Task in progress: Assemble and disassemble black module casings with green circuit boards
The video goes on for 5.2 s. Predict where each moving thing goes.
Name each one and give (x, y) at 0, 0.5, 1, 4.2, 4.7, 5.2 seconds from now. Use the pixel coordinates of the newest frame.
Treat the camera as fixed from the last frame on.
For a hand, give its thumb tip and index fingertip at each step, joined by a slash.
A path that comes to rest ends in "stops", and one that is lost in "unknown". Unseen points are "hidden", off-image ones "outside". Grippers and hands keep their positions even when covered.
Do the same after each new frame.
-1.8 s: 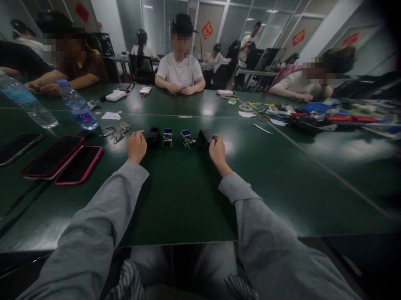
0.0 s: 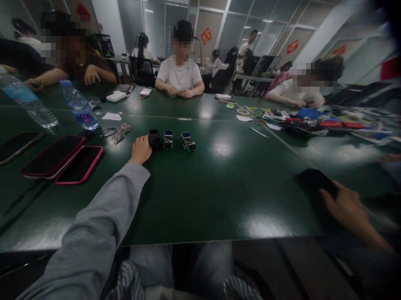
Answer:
black module casing: hidden (318, 183) (318, 183) (264, 162) (190, 142) (197, 143)
black module casing: (155, 139) (155, 139) (155, 139) (155, 139) (155, 139) (164, 138)
green circuit board with display: (188, 141) (188, 141) (191, 141) (267, 156) (191, 138) (197, 139)

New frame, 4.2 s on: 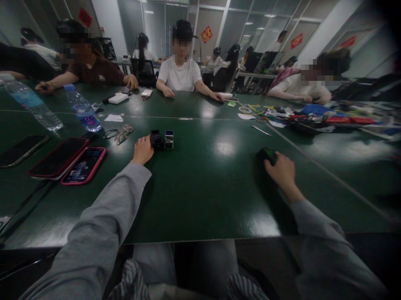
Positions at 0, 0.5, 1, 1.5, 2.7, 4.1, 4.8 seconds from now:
black module casing: (266, 161) (190, 141) (197, 142) stops
green circuit board with display: (269, 154) (191, 138) (197, 138) stops
green circuit board with display: (169, 139) (169, 139) (169, 139) (169, 139) (173, 143) (176, 146) (178, 146)
right hand: (266, 159)/(275, 153) (191, 144)/(194, 136) (171, 161)/(166, 146) (170, 161)/(169, 152) (178, 152)/(175, 143) (178, 155)/(177, 145) (183, 148)/(182, 143)

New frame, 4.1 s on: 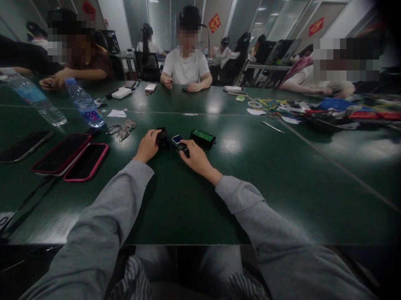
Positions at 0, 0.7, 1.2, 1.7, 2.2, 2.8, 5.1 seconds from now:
green circuit board with display: (180, 143) (182, 143) (183, 143) (183, 146) (185, 142) (189, 141) (192, 144)
left hand: (155, 142)/(161, 131) (154, 143)/(161, 131) (155, 143)/(161, 131) (155, 143)/(161, 131) (155, 143)/(162, 131) (156, 141)/(166, 135) (162, 143)/(163, 140)
right hand: (182, 153)/(181, 142) (188, 146)/(187, 140) (184, 150)/(184, 140) (190, 147)/(186, 141) (193, 143)/(190, 139) (190, 143)/(190, 136) unknown

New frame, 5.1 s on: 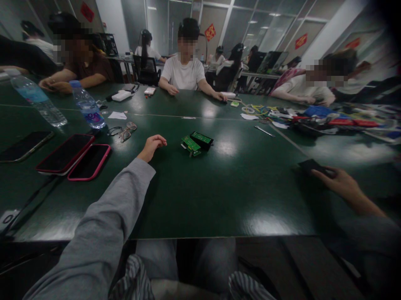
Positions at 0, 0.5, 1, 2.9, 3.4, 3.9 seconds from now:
black module casing: hidden hidden (316, 177) (316, 177) (316, 177) (295, 174)
green circuit board with display: (191, 145) (191, 145) (191, 145) (333, 170) (325, 168) (300, 168)

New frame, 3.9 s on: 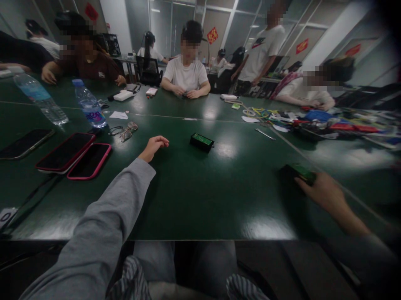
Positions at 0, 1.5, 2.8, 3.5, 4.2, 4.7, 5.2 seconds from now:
black module casing: (202, 142) (202, 142) (202, 142) (198, 143) (191, 145) stops
black module casing: (297, 178) (182, 148) (173, 146) (174, 147) stops
green circuit board with display: (202, 138) (202, 138) (202, 138) (198, 139) (192, 141) stops
green circuit board with display: (301, 172) (180, 145) (172, 142) (173, 143) (171, 146) stops
left hand: (164, 145)/(167, 143) (177, 151)/(175, 142) (167, 140)/(171, 136) (172, 141)/(173, 137) (170, 140)/(169, 136) (171, 139)/(171, 139) (171, 139)/(171, 139)
right hand: (294, 175)/(305, 173) (185, 150)/(185, 144) (179, 159)/(176, 144) (200, 147)/(204, 138) (193, 150)/(195, 139) stops

